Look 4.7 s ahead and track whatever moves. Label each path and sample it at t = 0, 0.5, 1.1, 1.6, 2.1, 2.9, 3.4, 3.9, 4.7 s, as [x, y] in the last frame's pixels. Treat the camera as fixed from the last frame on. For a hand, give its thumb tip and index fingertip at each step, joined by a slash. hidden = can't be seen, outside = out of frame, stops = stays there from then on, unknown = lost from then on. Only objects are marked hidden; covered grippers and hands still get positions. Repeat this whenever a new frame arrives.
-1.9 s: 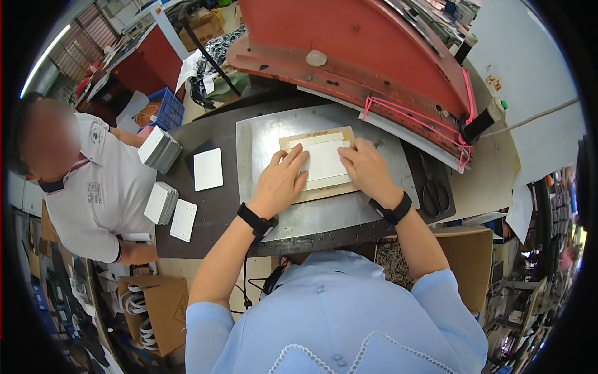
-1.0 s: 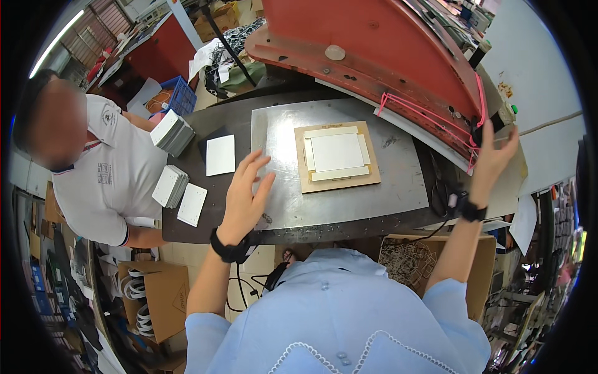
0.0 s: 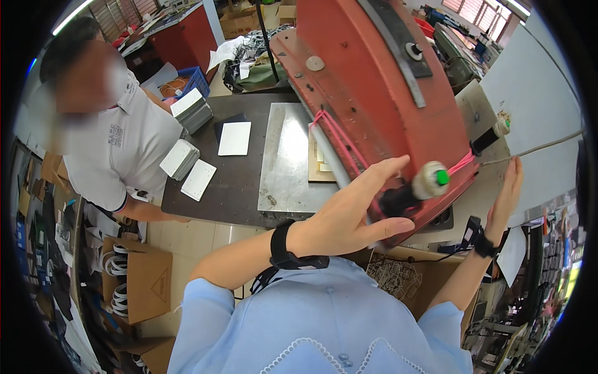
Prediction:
red swing-arm press head: [383, 108] [360, 113] [351, 113] [371, 96] [396, 78] [396, 70] stops
white rectangular sheet: [344, 149] [344, 149] [344, 149] [344, 149] [344, 149] [342, 145] [329, 155] [347, 220] [198, 188]
left hand: [406, 228]/[406, 159] [278, 166]/[307, 164] [262, 183]/[302, 171] [394, 249]/[406, 180] [323, 183]/[325, 157] [322, 178]/[322, 154] [310, 159]/[311, 147] [319, 213]/[325, 205] [243, 155]/[227, 149]
right hand: [514, 165]/[516, 156] [494, 145]/[481, 134] [489, 150]/[476, 153] [513, 148]/[507, 138] [507, 153]/[490, 136] [363, 157]/[368, 151] [365, 154]/[359, 148] [351, 174]/[349, 169] [422, 227]/[425, 216]

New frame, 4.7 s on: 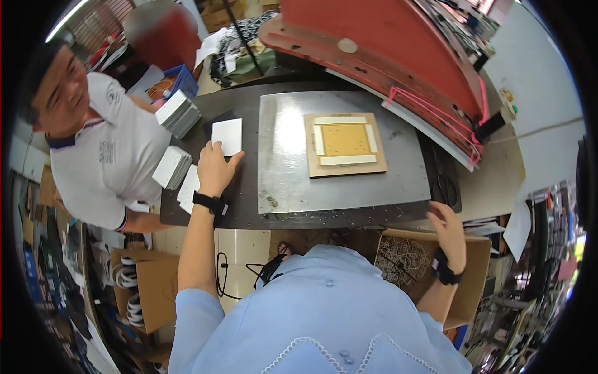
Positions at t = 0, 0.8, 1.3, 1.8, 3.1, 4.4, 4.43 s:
white rectangular sheet: [227, 137] [345, 184] [349, 139] stops
left hand: [238, 154]/[220, 149] [309, 202]/[321, 192] [319, 154]/[317, 138] [321, 152]/[320, 135] [326, 155]/[324, 133] [337, 204]/[345, 195] [344, 207]/[352, 199]
right hand: [432, 216]/[434, 204] [365, 185]/[354, 188] [368, 138]/[366, 144] [365, 138]/[363, 143] [366, 145]/[365, 142] [488, 114]/[497, 109] [486, 118]/[497, 113]

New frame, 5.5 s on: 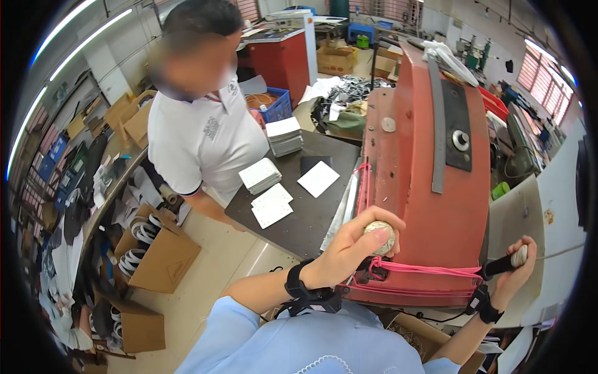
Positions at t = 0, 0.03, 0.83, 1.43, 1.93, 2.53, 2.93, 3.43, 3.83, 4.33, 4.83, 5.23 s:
red swing-arm press head: [435, 178] [435, 178] [437, 175] [468, 173] [470, 156] stops
white rectangular sheet: [417, 218] [417, 218] [417, 218] [417, 218] [411, 219] [399, 224] [372, 274] [279, 202] [274, 202] stops
white rectangular sheet: [318, 179] [318, 179] [318, 179] [318, 179] [318, 179] [318, 179] [318, 179] [318, 179] [321, 178] [401, 248] [412, 218] [413, 220]
thin white offcut frame: hidden hidden hidden hidden hidden hidden [397, 242] [438, 324] hidden hidden hidden hidden
left hand: [383, 232]/[400, 222] [382, 233]/[397, 226] [432, 284]/[445, 250] [386, 236]/[393, 214] [387, 245]/[394, 223] [391, 223]/[391, 204] [368, 255]/[371, 253] [285, 193]/[277, 183] [308, 184]/[299, 177] [380, 239]/[381, 228] [391, 222]/[392, 212] [394, 226]/[400, 210]
right hand: [532, 244]/[525, 237] [531, 245]/[523, 239] [540, 238]/[535, 232] [521, 255]/[530, 242] [424, 238]/[432, 230] [424, 232]/[424, 227] [409, 244]/[406, 239] [459, 315]/[461, 307] [442, 296]/[446, 286] [420, 253]/[416, 251] [426, 222]/[424, 224] [425, 224]/[425, 225]

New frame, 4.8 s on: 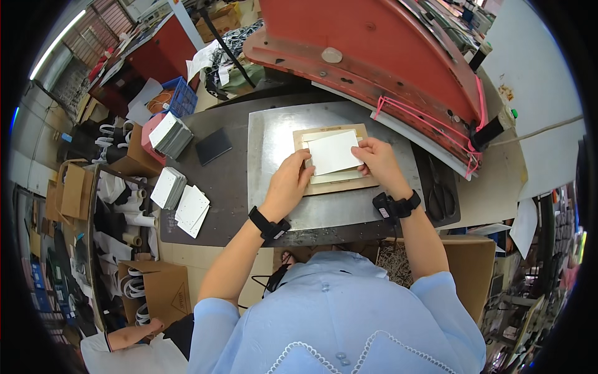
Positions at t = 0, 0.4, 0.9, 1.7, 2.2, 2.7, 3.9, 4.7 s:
red swing-arm press head: [383, 59] [383, 59] [383, 59] [386, 47] [379, 66] [338, 76] [337, 87] [383, 65]
left hand: [312, 169]/[309, 156] [318, 170]/[317, 150] [317, 171]/[316, 151] [298, 196]/[299, 183] [361, 232]/[366, 217] [388, 241]/[385, 188] [353, 261]/[359, 213] [318, 185]/[316, 162]
right hand: [355, 149]/[355, 151] [355, 152]/[356, 151] [358, 156]/[356, 151] [489, 116]/[493, 112] [480, 168]/[482, 149] [518, 125]/[509, 106] [511, 125]/[498, 114] [486, 153]/[497, 140]

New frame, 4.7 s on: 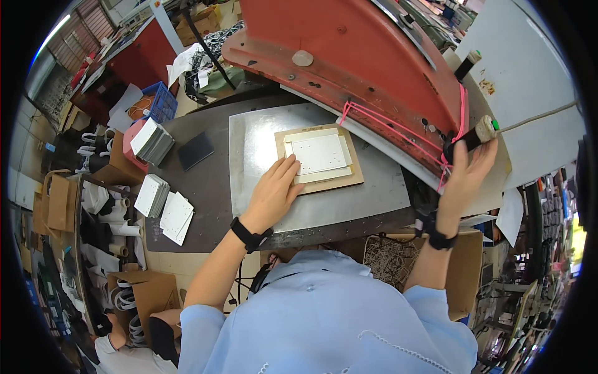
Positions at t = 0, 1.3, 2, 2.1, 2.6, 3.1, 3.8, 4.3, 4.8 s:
red swing-arm press head: [364, 64] [354, 53] stops
white rectangular sheet: [318, 153] [298, 225] [185, 224] stops
white sheet with black back: [195, 151] [195, 151] [195, 151] [195, 151] [195, 143] [175, 137] [316, 220] [348, 149] [319, 153]
thin white offcut frame: hidden [302, 209] [388, 251] [409, 249] hidden hidden hidden hidden hidden
left hand: [302, 186]/[299, 163] [281, 212]/[293, 198] [184, 192]/[177, 179] [194, 179]/[186, 165] [193, 159]/[192, 157] [161, 146]/[162, 143] [298, 204]/[300, 197] [295, 168]/[291, 154] [294, 170]/[295, 155]
right hand: [469, 145]/[480, 132] [326, 212]/[324, 208] [418, 248]/[419, 238] [430, 245]/[433, 234] [391, 227]/[392, 214] [370, 213]/[368, 201] [346, 211]/[349, 216] [371, 151]/[369, 149] [342, 150]/[343, 151]

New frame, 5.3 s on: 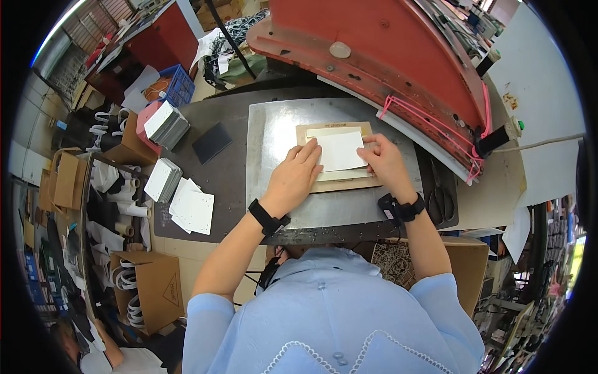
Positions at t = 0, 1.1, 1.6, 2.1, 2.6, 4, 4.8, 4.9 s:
red swing-arm press head: [391, 56] [391, 56] [383, 42] [375, 50] [341, 78] [323, 90] [396, 70] [399, 68]
left hand: [319, 168]/[319, 149] [318, 166]/[317, 146] [301, 192]/[300, 179] [332, 227]/[334, 221] [421, 284]/[424, 208] [325, 270]/[325, 215] [321, 196]/[322, 172] [321, 193]/[321, 169]
right hand: [362, 151]/[363, 146] [362, 164]/[361, 145] [494, 122]/[499, 116] [486, 146]/[494, 139] [536, 171]/[534, 150] [507, 141]/[496, 132] [515, 162]/[500, 141] [515, 159]/[502, 140]

